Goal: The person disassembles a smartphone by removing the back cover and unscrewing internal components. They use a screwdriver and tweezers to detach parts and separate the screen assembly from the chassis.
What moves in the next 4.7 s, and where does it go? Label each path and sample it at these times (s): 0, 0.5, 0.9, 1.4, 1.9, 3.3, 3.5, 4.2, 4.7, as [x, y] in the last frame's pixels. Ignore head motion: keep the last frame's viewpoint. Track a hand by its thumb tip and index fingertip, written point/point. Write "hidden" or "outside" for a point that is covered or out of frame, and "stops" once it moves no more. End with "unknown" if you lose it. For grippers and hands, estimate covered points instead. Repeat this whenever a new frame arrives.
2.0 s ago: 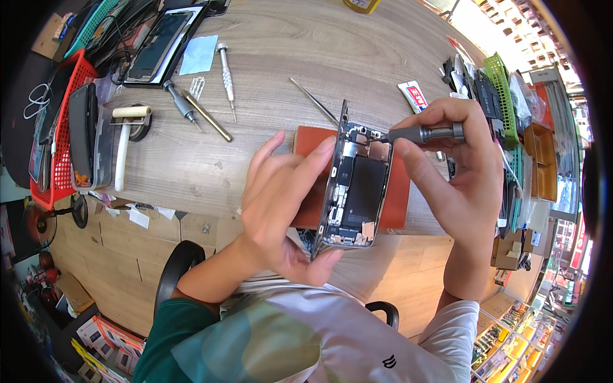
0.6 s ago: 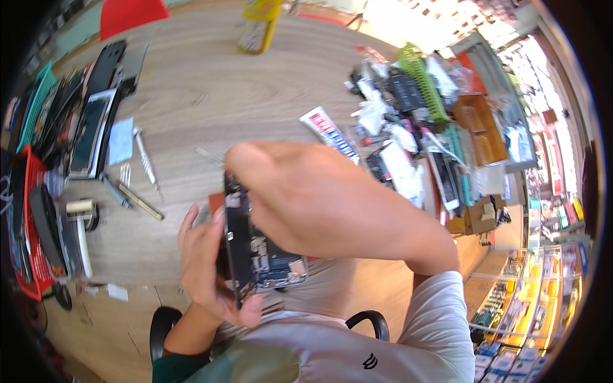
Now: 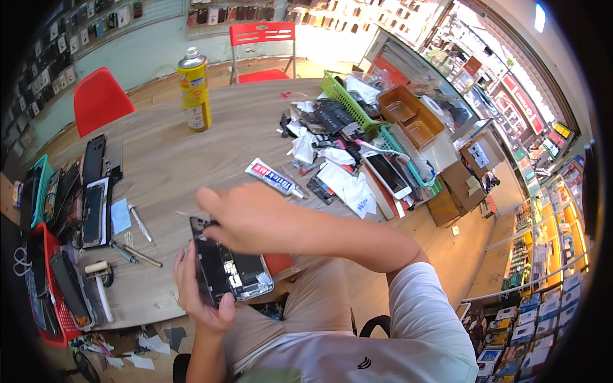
phone screen assembly: [208, 263] [216, 260] [216, 258] [217, 258] [216, 259] [218, 256] [216, 259] [213, 256] [227, 259]
silver-gray precision screwdriver: [214, 214] [226, 205] [228, 207] [256, 212] [304, 264] [295, 203] [284, 192] [288, 223] [288, 223]
left hand: [231, 290]/[189, 244] [239, 284]/[194, 238] [240, 284]/[196, 238] [241, 286]/[196, 239] [240, 285]/[194, 237] [243, 281]/[200, 236] [241, 283]/[197, 238] [231, 284]/[193, 241] [252, 278]/[206, 234]
right hand: [214, 228]/[213, 207] [225, 219]/[222, 197] [224, 221]/[226, 200] [254, 228]/[252, 203] [300, 278]/[298, 256] [290, 210]/[299, 194] [285, 198]/[294, 187] [277, 200]/[282, 188] [152, 202]/[156, 188]

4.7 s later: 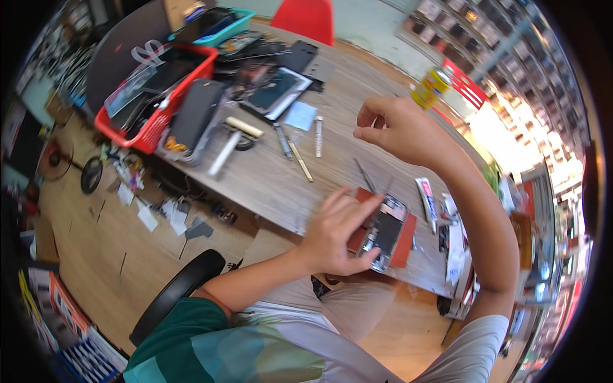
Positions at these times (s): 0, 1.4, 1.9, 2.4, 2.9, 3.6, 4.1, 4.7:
dark gray precision screwdriver: [284, 142] [441, 183] [422, 202] [421, 203] [411, 193] [413, 195] stops
left hand: [373, 250]/[380, 193] [367, 250]/[377, 193] [366, 247]/[369, 191] [366, 248]/[369, 191] [365, 247]/[372, 190] stops
right hand: [357, 134]/[364, 128] [449, 168]/[446, 151] [416, 198]/[429, 182] [414, 198]/[426, 181] [396, 191]/[411, 185] [400, 194]/[415, 190] [403, 199]/[413, 188] [400, 203]/[416, 192]

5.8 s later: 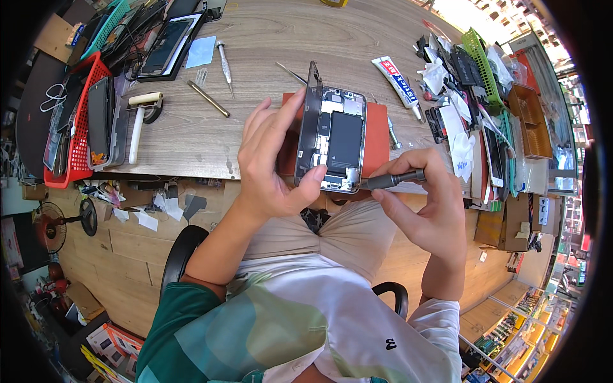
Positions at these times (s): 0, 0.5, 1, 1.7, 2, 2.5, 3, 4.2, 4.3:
dark gray precision screwdriver: [393, 179] [391, 180] [425, 148] [370, 104] [366, 102] [366, 115] [362, 125] [416, 166] [415, 168]
small metal cover plate: [328, 106] [328, 106] [328, 106] [328, 106] [328, 106] [327, 106] hidden [378, 133] [378, 134]
right hand: [378, 192]/[396, 167] [379, 192]/[398, 170] [430, 142]/[419, 130] [344, 117]/[349, 107] [344, 111]/[350, 103] [346, 113]/[345, 102] [341, 116]/[341, 108] [388, 147]/[392, 137] [387, 148]/[391, 138]

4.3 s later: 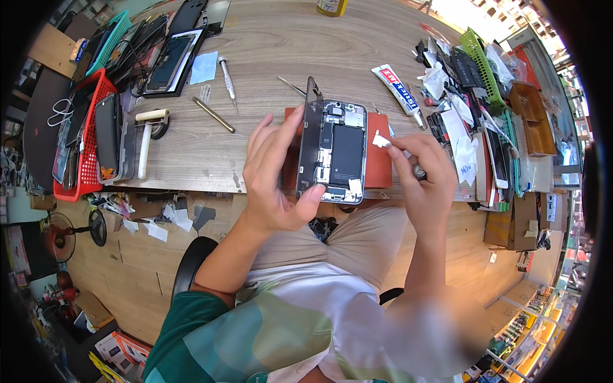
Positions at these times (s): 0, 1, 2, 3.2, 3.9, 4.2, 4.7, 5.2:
dark gray precision screwdriver: [419, 172] hidden [387, 139] [393, 164] [383, 203] [372, 209] [363, 177] [396, 128]
right hand: [391, 153]/[394, 143] [361, 163]/[344, 152] [350, 149]/[338, 115] [369, 134]/[336, 115] [353, 219]/[335, 164] [354, 215]/[338, 161] [347, 182]/[341, 159] [369, 140]/[366, 132]

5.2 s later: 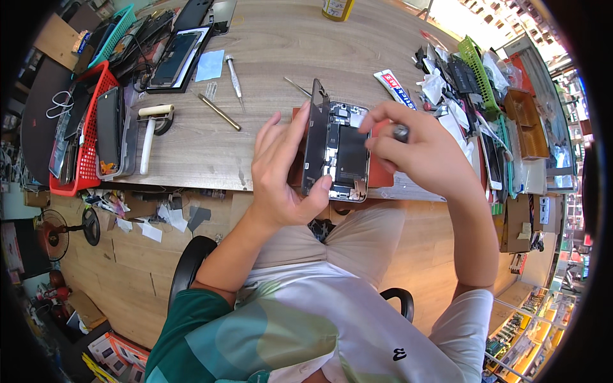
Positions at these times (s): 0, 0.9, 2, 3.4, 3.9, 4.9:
phone screen assembly: [315, 138] [293, 130] [297, 126] [238, 109] [247, 121] [255, 114]
dark gray precision screwdriver: [397, 133] [430, 180] [353, 163] [358, 203] [359, 186] [412, 155]
left hand: [327, 178]/[304, 105] [278, 161]/[264, 96] [288, 157]/[262, 105] [240, 127]/[209, 90] [248, 139]/[225, 99] [268, 157]/[267, 124]
right hand: [371, 144]/[368, 136] [410, 164]/[407, 161] [330, 151]/[328, 143] [347, 187]/[329, 163] [351, 170]/[332, 143] [411, 145]/[416, 123]

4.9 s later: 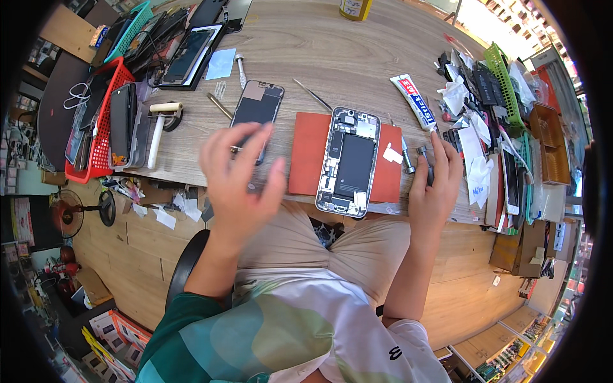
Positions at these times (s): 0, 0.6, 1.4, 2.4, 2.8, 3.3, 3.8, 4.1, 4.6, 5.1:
left hand: [270, 161]/[269, 128] [293, 172]/[303, 148] [295, 189]/[303, 163] unknown
right hand: [426, 158]/[433, 135] [429, 162]/[435, 149] [436, 175]/[440, 161] [438, 175]/[440, 162] [439, 172]/[440, 161] [438, 170]/[440, 159] [432, 167]/[434, 156] [371, 179]/[368, 163] [384, 173]/[385, 159] [366, 183]/[356, 167]

